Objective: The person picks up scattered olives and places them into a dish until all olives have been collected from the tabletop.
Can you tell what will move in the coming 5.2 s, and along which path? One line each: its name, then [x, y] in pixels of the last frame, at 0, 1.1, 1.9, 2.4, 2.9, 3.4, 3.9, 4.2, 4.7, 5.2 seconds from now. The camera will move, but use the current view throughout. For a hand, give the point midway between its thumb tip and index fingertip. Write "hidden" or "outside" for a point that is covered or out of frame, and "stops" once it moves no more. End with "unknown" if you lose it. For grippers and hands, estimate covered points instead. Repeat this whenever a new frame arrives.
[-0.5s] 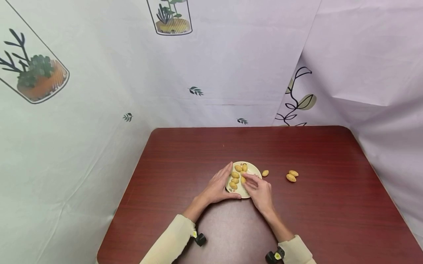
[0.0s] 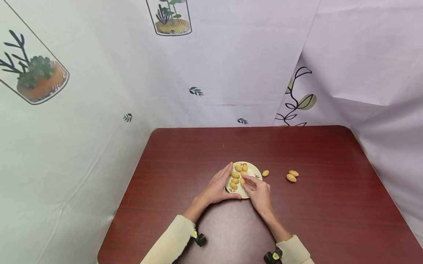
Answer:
right hand: [239, 182] [244, 183] [267, 176] [285, 170] [293, 172] [292, 176] [290, 179] [289, 180] [290, 183] [288, 184]

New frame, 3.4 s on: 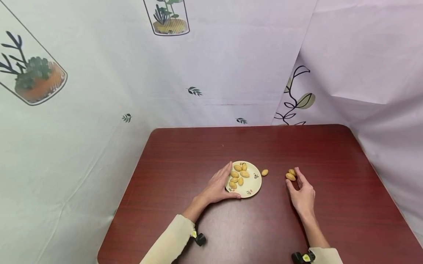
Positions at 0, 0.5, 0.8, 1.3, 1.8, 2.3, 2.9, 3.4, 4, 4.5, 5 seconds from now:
yellow olive: [290, 177] [289, 179] [288, 181] [287, 182] [284, 182] [285, 182] [285, 181] [280, 178] [262, 176] [248, 180] [242, 186]
right hand: [291, 176] [289, 178] [288, 180] [289, 182] [287, 184] [286, 184] [287, 183] [281, 179] [261, 177] [247, 182] [240, 189]

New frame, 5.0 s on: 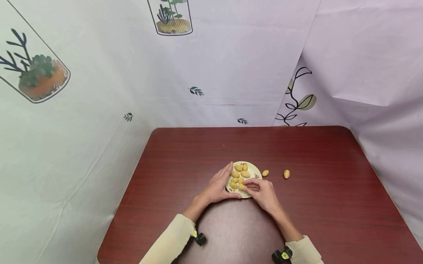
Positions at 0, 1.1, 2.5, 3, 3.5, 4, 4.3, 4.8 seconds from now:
right hand: [241, 189] [240, 190] [265, 173] [280, 169] [286, 170] stops

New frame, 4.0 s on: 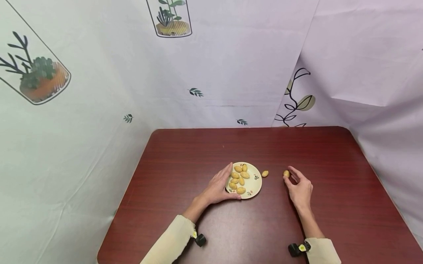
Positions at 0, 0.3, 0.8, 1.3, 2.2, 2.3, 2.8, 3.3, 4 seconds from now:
yellow olive: [286, 174] [286, 174] [286, 174] [287, 173] [284, 172] [282, 172] [275, 170] [264, 172] [253, 178]
right hand: [286, 173] [285, 174] [285, 173] [286, 173] [282, 171] [281, 171] [274, 170] [263, 172] [250, 179]

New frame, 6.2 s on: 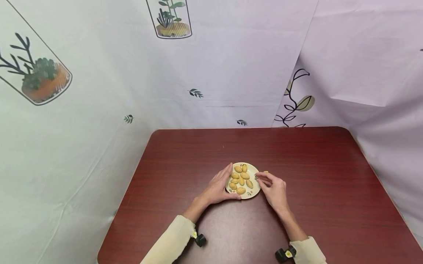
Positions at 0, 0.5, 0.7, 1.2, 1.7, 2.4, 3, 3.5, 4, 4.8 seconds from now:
right hand: [255, 179] [267, 175] [270, 175] [268, 174] [266, 174] [264, 175] [264, 176] [266, 176] [267, 174] [258, 173]

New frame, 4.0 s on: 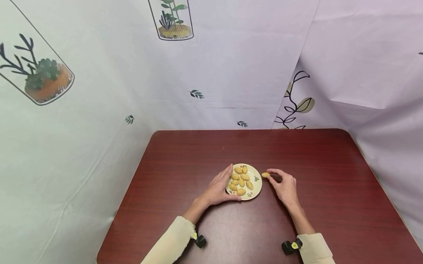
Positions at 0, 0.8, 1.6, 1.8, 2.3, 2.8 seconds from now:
yellow olive: [266, 175] [258, 173] [252, 174] stops
right hand: [267, 175] [259, 174] [251, 175] [251, 175] [251, 176] [256, 176]

